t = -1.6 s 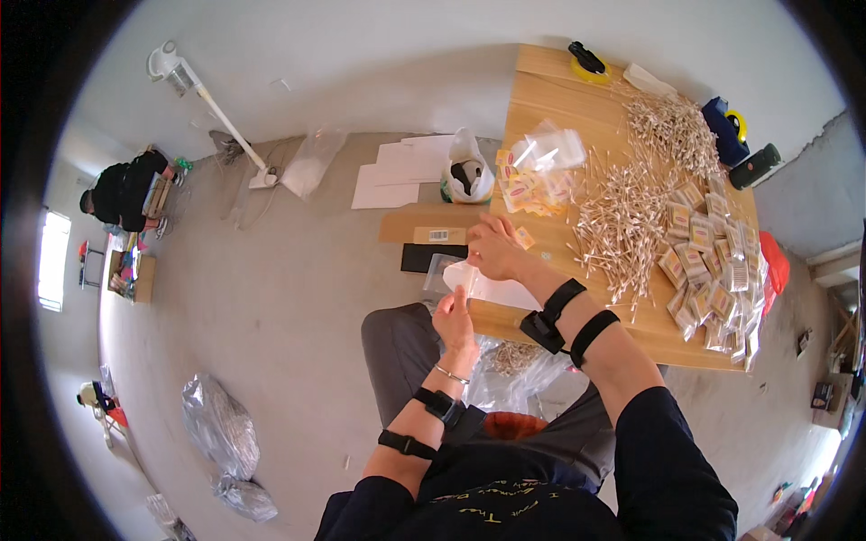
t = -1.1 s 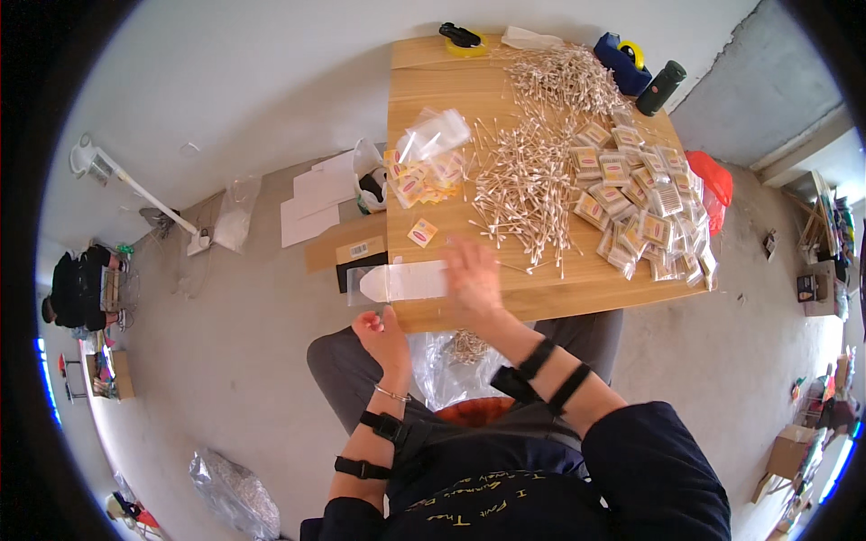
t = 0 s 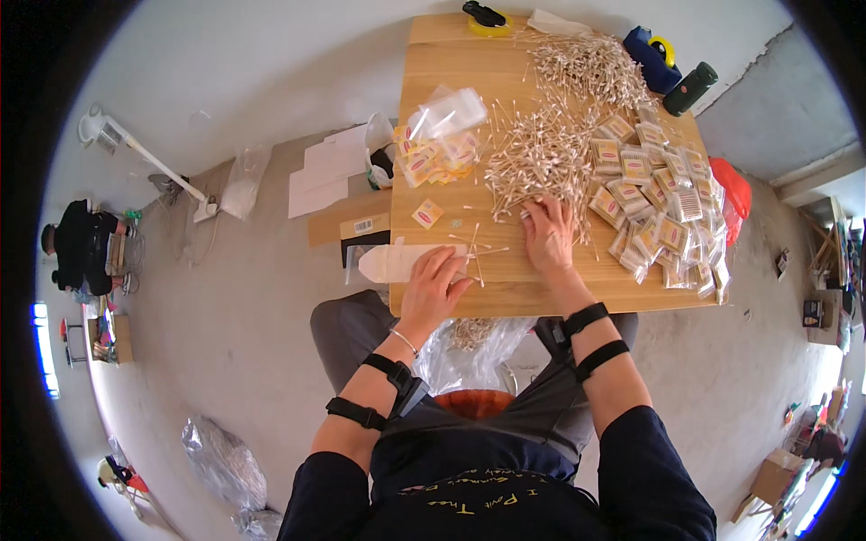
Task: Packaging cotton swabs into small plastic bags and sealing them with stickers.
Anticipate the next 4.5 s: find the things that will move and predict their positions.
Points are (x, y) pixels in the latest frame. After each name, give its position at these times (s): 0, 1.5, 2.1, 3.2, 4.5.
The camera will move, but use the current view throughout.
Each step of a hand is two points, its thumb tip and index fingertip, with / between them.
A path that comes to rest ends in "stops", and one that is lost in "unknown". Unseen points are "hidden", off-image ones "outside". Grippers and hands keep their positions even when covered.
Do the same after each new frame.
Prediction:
bunch of cotton swabs: (539, 207) (466, 264) (468, 268) (468, 272) (441, 264)
left hand: (466, 282)/(460, 258) (470, 279)/(447, 238) (471, 282)/(458, 257) (466, 281)/(455, 258) (413, 254)/(411, 238)
right hand: (525, 222)/(525, 203) (492, 269)/(477, 249) (504, 236)/(504, 228) (493, 235)/(482, 215) (459, 274)/(458, 267)

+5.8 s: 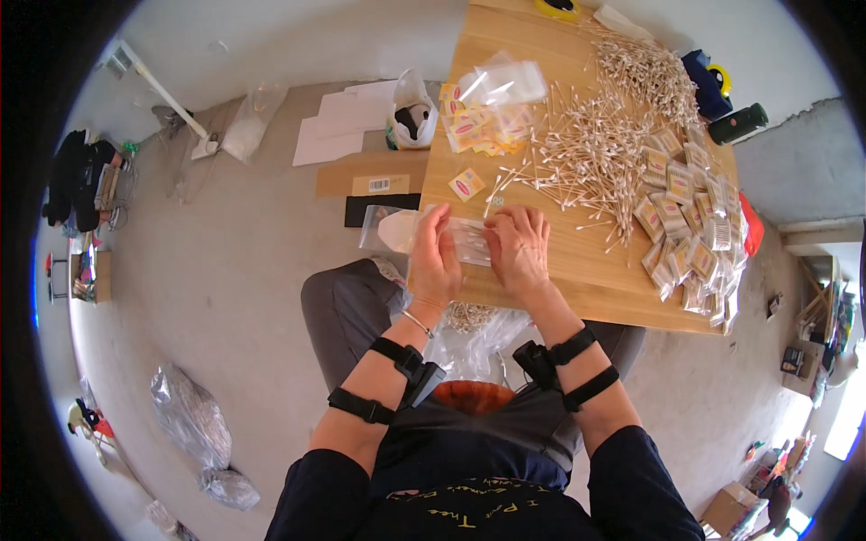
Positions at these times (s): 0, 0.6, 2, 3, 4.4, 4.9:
bunch of cotton swabs: (470, 242) (477, 241) (494, 244) stops
single cotton swab: hidden hidden (511, 319) (520, 335) (470, 304) (474, 306)
left hand: (448, 230)/(446, 206) (453, 232)/(448, 207) (489, 300)/(522, 304) (510, 329)/(531, 318) (469, 310)/(475, 299) (462, 300)/(472, 293)
right hand: (490, 232)/(492, 225) (497, 222)/(498, 218) (507, 326)/(494, 327) (525, 348)/(502, 353) (488, 314)/(477, 329) (493, 309)/(480, 328)

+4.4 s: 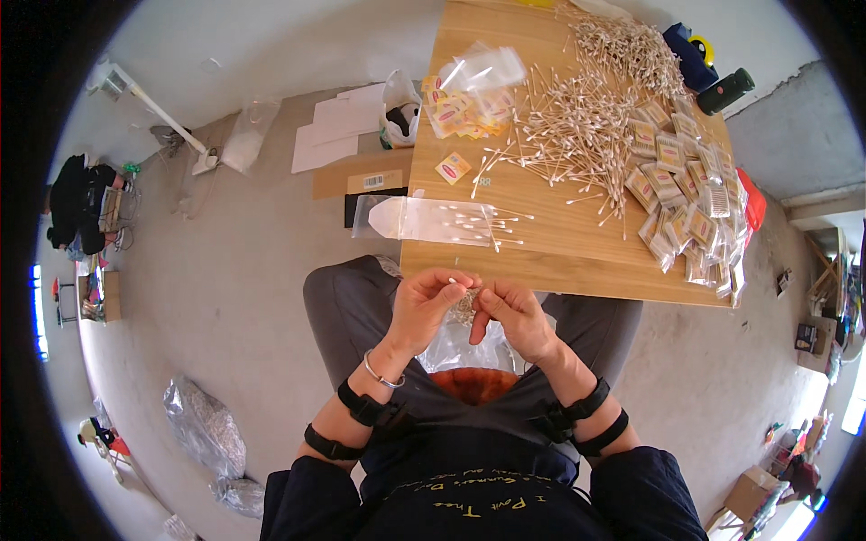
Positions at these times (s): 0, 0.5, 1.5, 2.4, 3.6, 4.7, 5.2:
left hand: (462, 289)/(468, 278) (454, 279)/(464, 273) (464, 264)/(454, 255) (468, 255)/(469, 230) (476, 289)/(476, 290) (474, 279)/(471, 271) (478, 254)/(454, 198)
right hand: (481, 292)/(472, 309) (485, 287)/(474, 308) (481, 273)/(482, 266) (507, 239)/(510, 232) (500, 298)/(504, 293) (485, 289)/(480, 302) (492, 239)/(495, 210)

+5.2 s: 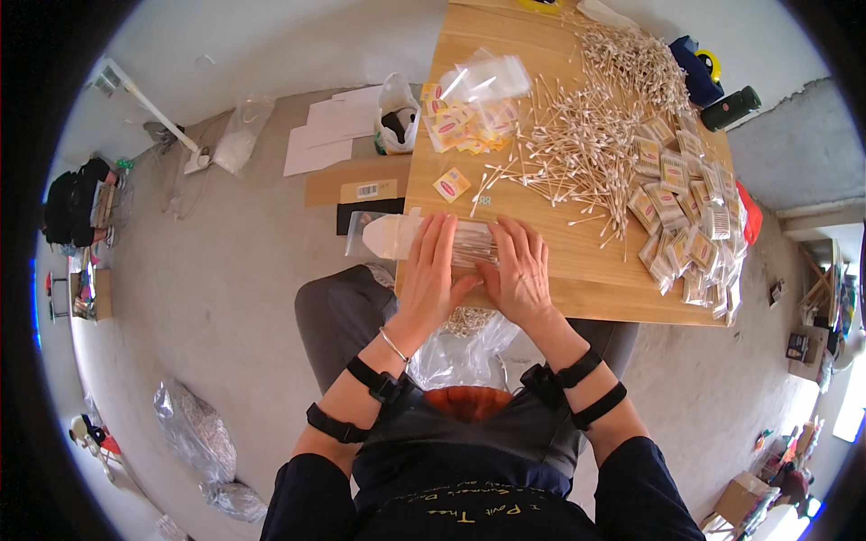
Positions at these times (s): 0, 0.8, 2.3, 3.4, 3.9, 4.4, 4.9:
left hand: (475, 274)/(452, 217) (483, 273)/(456, 218) (434, 250)/(434, 211) (448, 231)/(446, 199) (423, 230)/(433, 198) (387, 226)/(418, 199) (423, 230)/(436, 194)
right hand: (489, 259)/(494, 231) (479, 226)/(482, 224) (453, 271)/(475, 218) (500, 235)/(509, 202) (503, 230)/(502, 208) (499, 225)/(497, 203) (500, 226)/(495, 204)

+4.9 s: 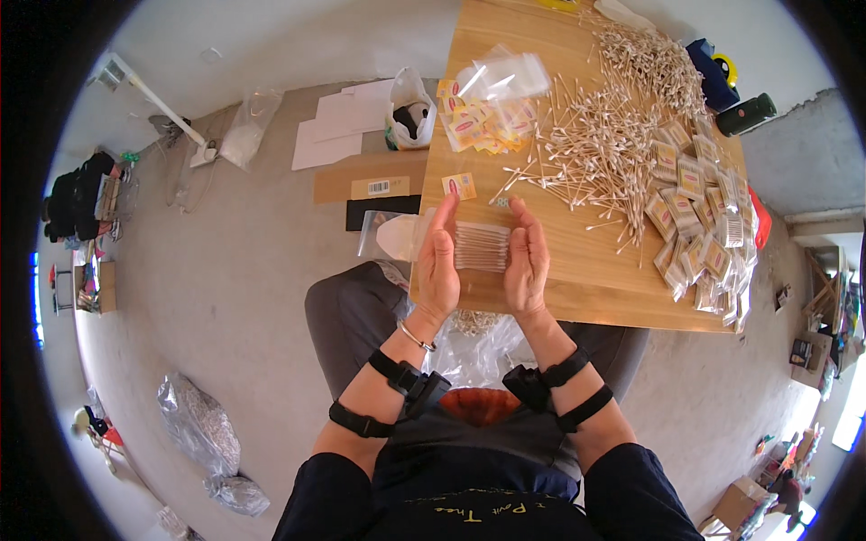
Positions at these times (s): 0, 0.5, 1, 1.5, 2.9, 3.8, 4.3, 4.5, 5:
single cotton swab: hidden hidden hidden hidden hidden (500, 262) (495, 321) hidden hidden
left hand: (440, 232)/(452, 194) (421, 231)/(440, 195) (424, 228)/(441, 195) (426, 225)/(443, 193) (421, 236)/(433, 203) (490, 249)/(503, 237) (469, 293)/(463, 274) (466, 254)/(463, 220) (473, 246)/(478, 219)
right hand: (518, 229)/(512, 206) (518, 243)/(524, 206) (476, 269)/(507, 219) (457, 292)/(490, 231) (493, 247)/(494, 239) (500, 275)/(495, 275) (499, 324)/(499, 317) (521, 247)/(513, 241) (511, 190)/(511, 186)

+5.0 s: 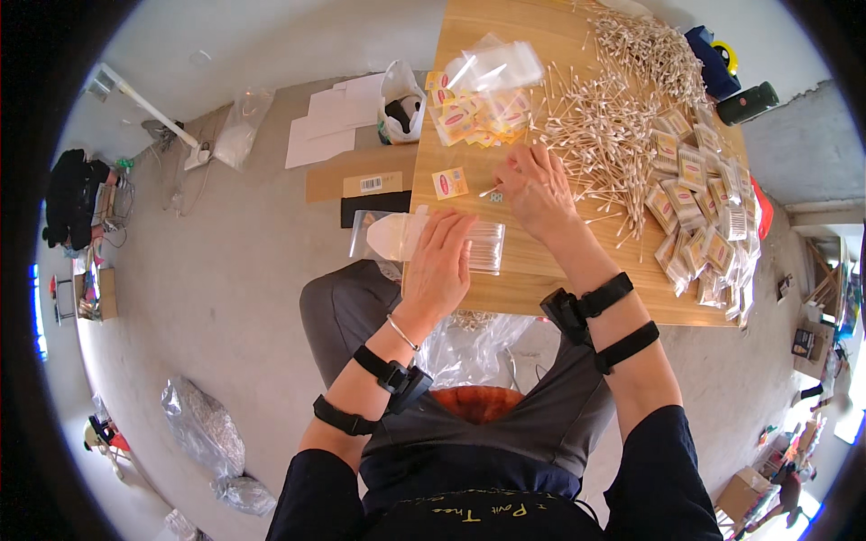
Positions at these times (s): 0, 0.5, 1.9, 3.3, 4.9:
bunch of cotton swabs: (476, 246) (466, 249) (467, 249) (457, 253) (450, 249)
left hand: (466, 243)/(470, 216) (433, 232)/(428, 200) (421, 230)/(435, 193) (423, 226)/(442, 190) (485, 292)/(464, 250)
right hand: (505, 184)/(504, 180) (506, 188)/(507, 183) (562, 240)/(561, 227) (458, 282)/(488, 220) (464, 279)/(484, 216)

